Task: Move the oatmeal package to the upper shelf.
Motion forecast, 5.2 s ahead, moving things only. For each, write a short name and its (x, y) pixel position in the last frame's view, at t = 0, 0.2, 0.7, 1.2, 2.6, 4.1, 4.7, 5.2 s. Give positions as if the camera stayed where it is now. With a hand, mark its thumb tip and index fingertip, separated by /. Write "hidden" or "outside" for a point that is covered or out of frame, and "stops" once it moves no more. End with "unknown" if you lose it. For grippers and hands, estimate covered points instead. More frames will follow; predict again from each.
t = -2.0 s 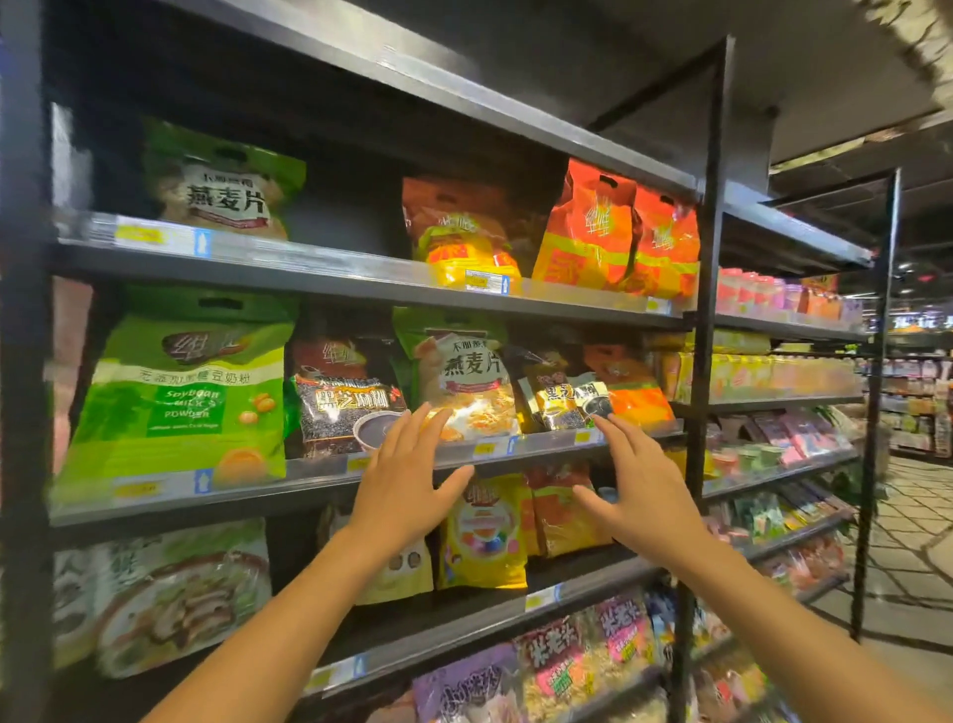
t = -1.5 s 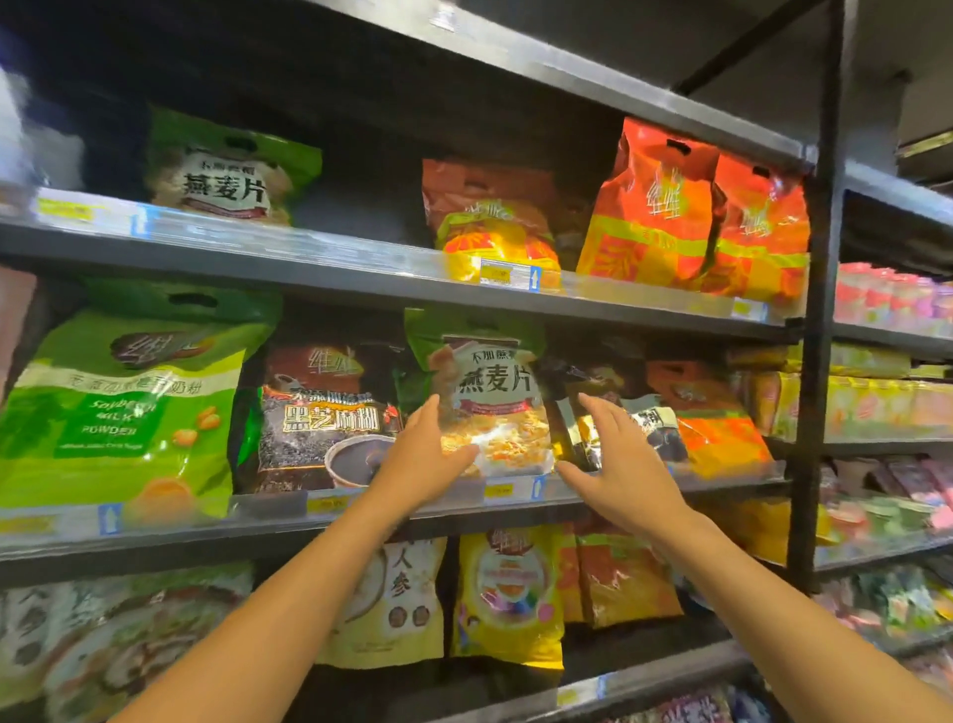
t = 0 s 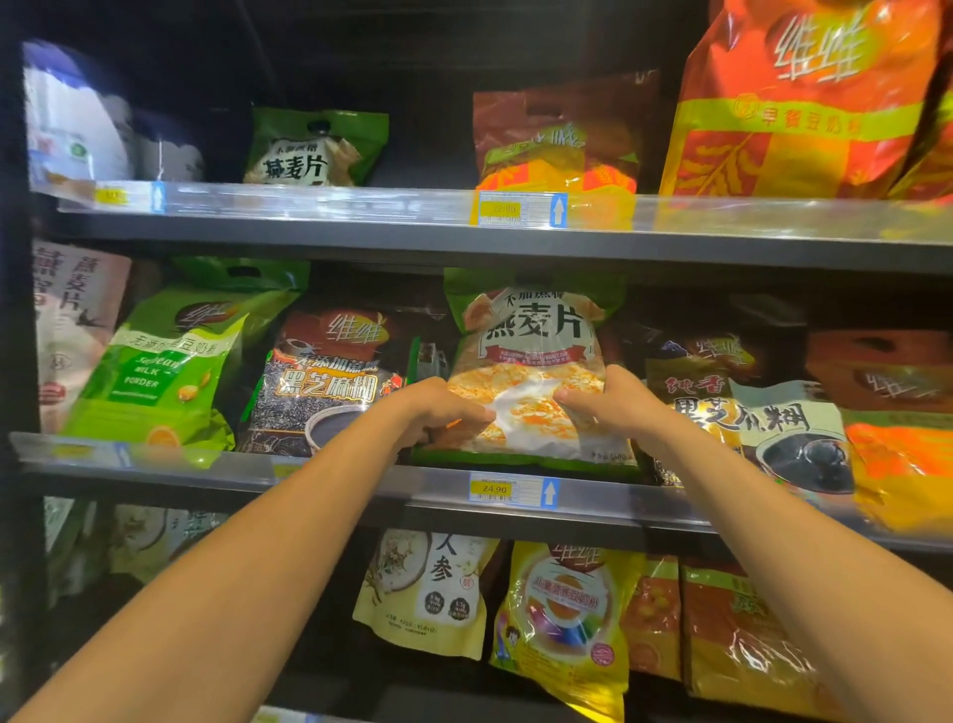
green-edged oatmeal bag: (532, 370) (530, 371) (528, 393) (489, 398) (95, 164) (251, 125) (265, 155) (257, 154)
left hand: (498, 415)/(471, 420) (503, 398)/(468, 410) (498, 418)/(459, 434) (434, 431)/(408, 445) outside (196, 136)/(193, 160) (217, 186)/(201, 189) (212, 192)/(190, 196)
right hand: (554, 391)/(584, 383) (558, 374)/(592, 362) (565, 382)/(570, 391) (520, 388)/(538, 397) (67, 166)/(144, 141) (247, 132)/(280, 127) (258, 174)/(288, 162) (258, 178)/(283, 165)

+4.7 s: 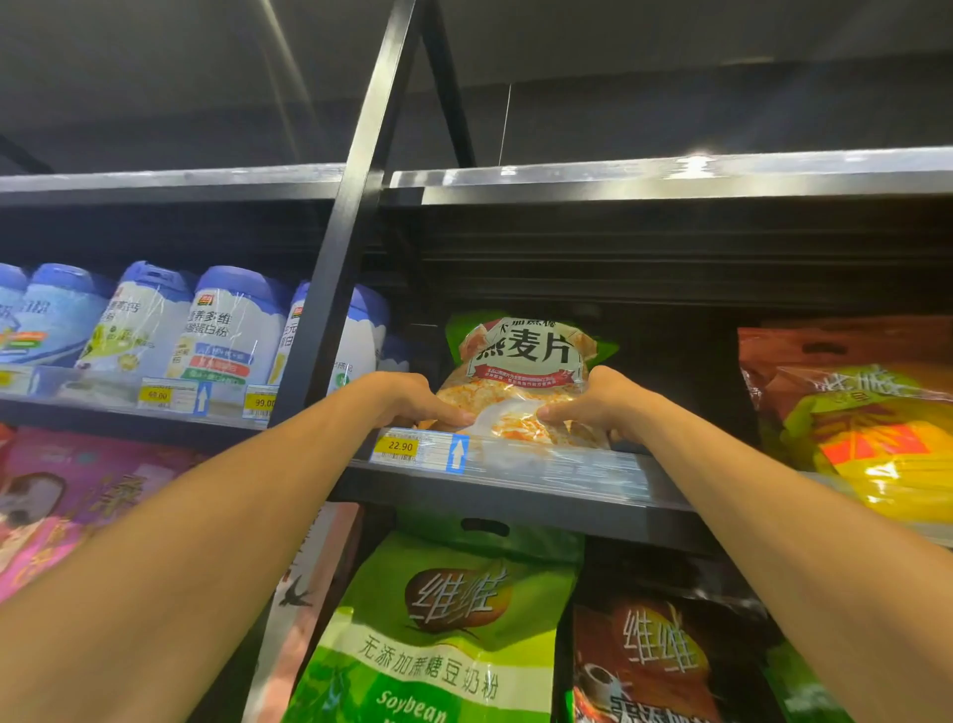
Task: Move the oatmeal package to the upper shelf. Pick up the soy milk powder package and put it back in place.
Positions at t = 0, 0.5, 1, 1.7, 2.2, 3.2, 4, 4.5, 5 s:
green soy milk powder bag: (439, 641) (439, 641) (439, 641) (439, 641) (439, 641) (439, 687) (479, 686) outside outside
left hand: (475, 421)/(437, 417) (468, 428)/(436, 429) (464, 402)/(427, 371) (436, 469)/(411, 364) outside/(286, 572) outside/(291, 666) (383, 688)/(328, 631) outside unknown
right hand: (536, 414)/(556, 398) (532, 418)/(553, 401) (524, 404)/(569, 357) (569, 460)/(607, 366) outside/(578, 590) outside/(522, 686) (604, 645)/(601, 596) outside unknown

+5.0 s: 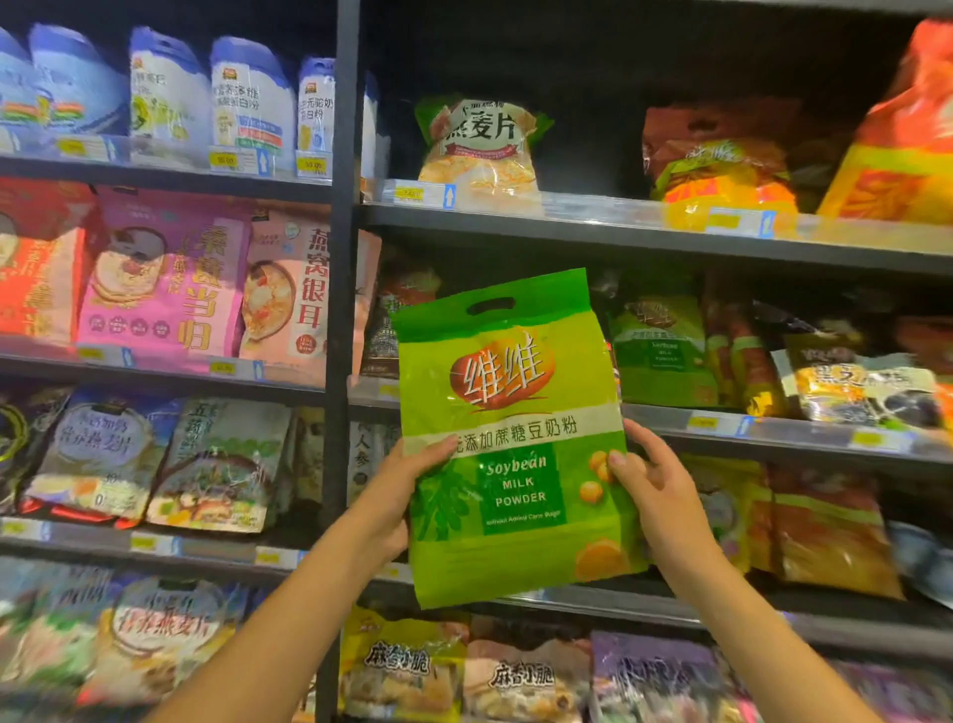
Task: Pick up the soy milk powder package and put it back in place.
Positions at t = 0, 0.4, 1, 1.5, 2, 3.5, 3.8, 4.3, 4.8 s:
green soy milk powder bag: (514, 440) (597, 491) (770, 588) (791, 525) (732, 377) (684, 356) (680, 350) (686, 349) (689, 349)
left hand: (467, 447)/(459, 439) (556, 502)/(540, 487) (751, 590)/(717, 567) (790, 522)/(758, 508) (720, 351)/(720, 363) (677, 397)/(618, 356) (672, 389)/(627, 362) (680, 377)/(632, 350) (692, 385)/(677, 344)
right hand: (605, 451)/(610, 423) (668, 604)/(681, 579) outside/(871, 697) (901, 634)/(903, 621) (819, 402)/(822, 408) (724, 408)/(729, 388) (710, 402)/(736, 391) (721, 400)/(747, 374) (753, 396)/(763, 370)

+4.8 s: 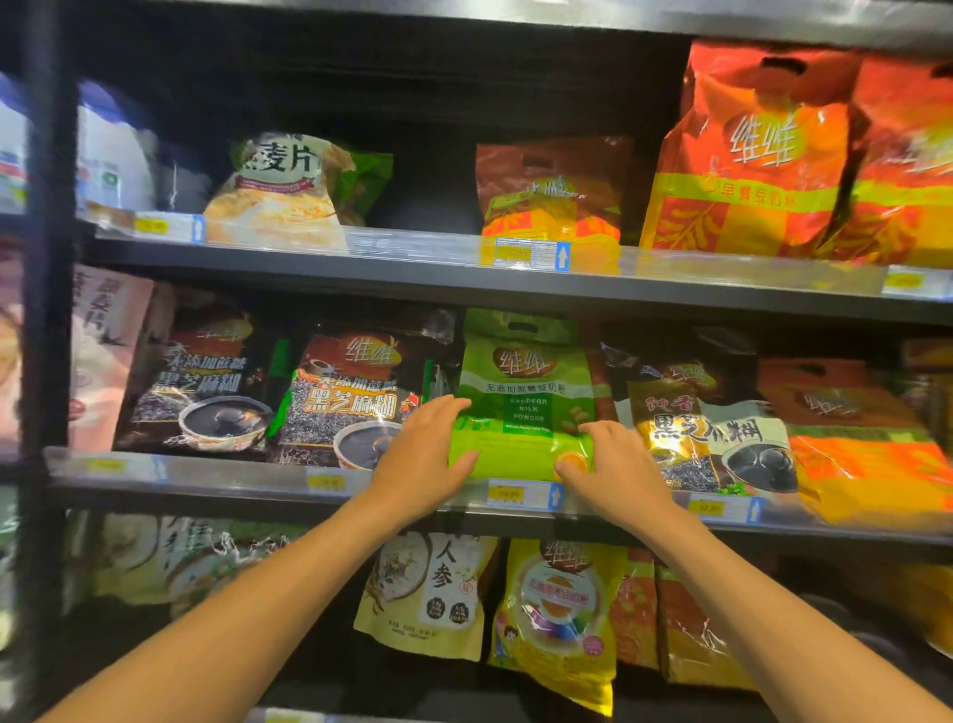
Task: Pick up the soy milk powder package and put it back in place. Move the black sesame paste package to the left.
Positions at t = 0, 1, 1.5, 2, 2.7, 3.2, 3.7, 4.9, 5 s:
black and red sesame paste bag with green edges: (354, 398) (354, 398) (351, 403) (342, 393) (241, 385) (204, 381) (201, 385) (182, 379) (177, 381)
left hand: (478, 448)/(468, 397) (294, 453)/(242, 392) (318, 392)/(293, 382) (306, 375)/(306, 377) (200, 351)/(209, 370) (165, 355)/(162, 360) (143, 387)/(141, 385) (148, 385)/(129, 349) (154, 392)/(130, 347)
right hand: (558, 459)/(580, 425) (412, 448)/(455, 406) (359, 457)/(416, 419) (360, 442)/(399, 392) (278, 417)/(298, 402) (220, 415)/(281, 395) (201, 454)/(267, 418) (181, 435)/(253, 413) (182, 425)/(264, 398)

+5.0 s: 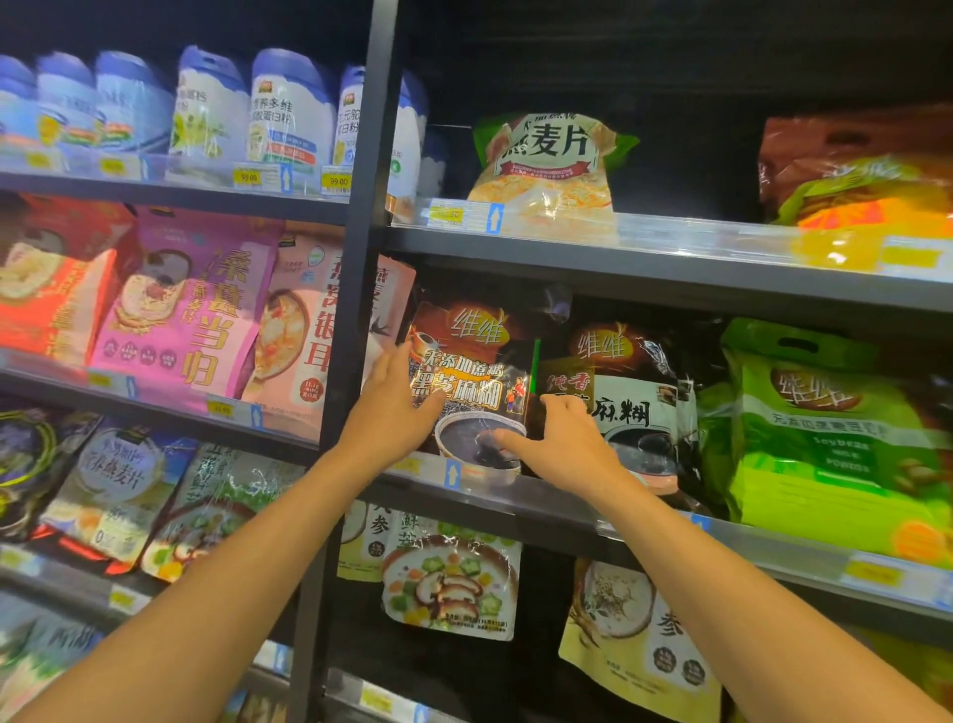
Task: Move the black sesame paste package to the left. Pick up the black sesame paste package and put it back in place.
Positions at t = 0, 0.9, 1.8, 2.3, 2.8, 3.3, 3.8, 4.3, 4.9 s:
left hand: (444, 391)/(417, 340) (935, 711)/(862, 578) outside outside outside outside outside outside outside
right hand: (483, 432)/(533, 405) outside outside outside outside outside outside outside outside

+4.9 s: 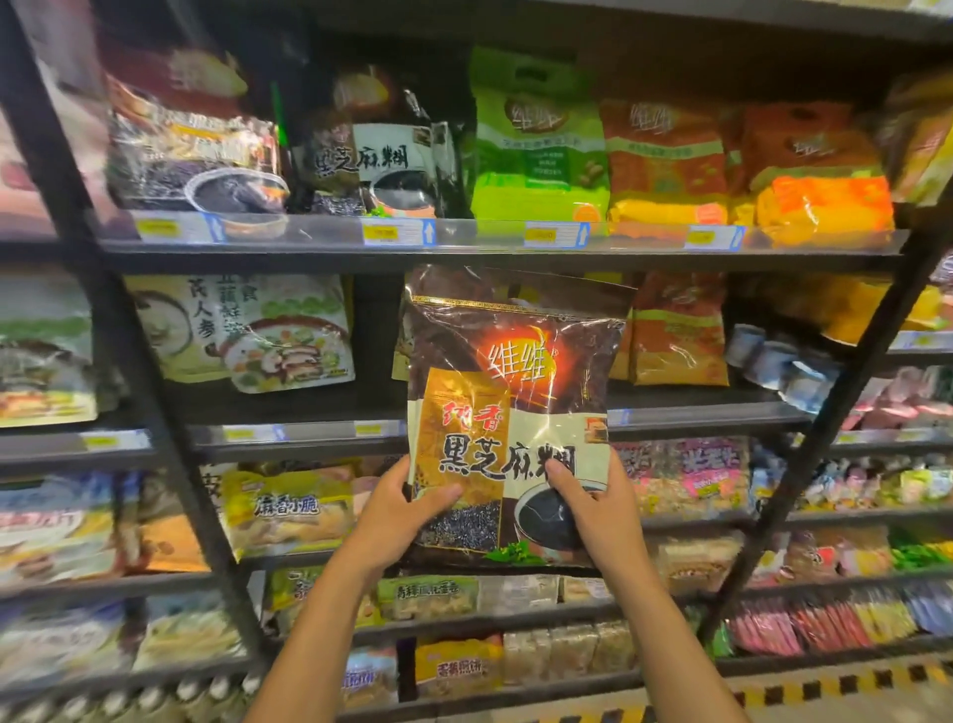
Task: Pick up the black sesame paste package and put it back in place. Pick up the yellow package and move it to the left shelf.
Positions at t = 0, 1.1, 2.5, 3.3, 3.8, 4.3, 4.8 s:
black, gold and white sesame paste bag: (511, 425) (376, 191) (387, 144) (387, 148) stops
left hand: (465, 485)/(453, 461) (318, 208)/(308, 210) (362, 179)/(350, 173) (359, 185)/(327, 161) (341, 199)/(314, 143) (313, 326)/(304, 278) (356, 397)/(344, 356)
right hand: (551, 466)/(565, 449) (414, 189)/(426, 192) (402, 146)/(422, 165) (408, 197)/(441, 168) (424, 193)/(451, 169) (416, 312)/(426, 278) (432, 397)/(447, 366)

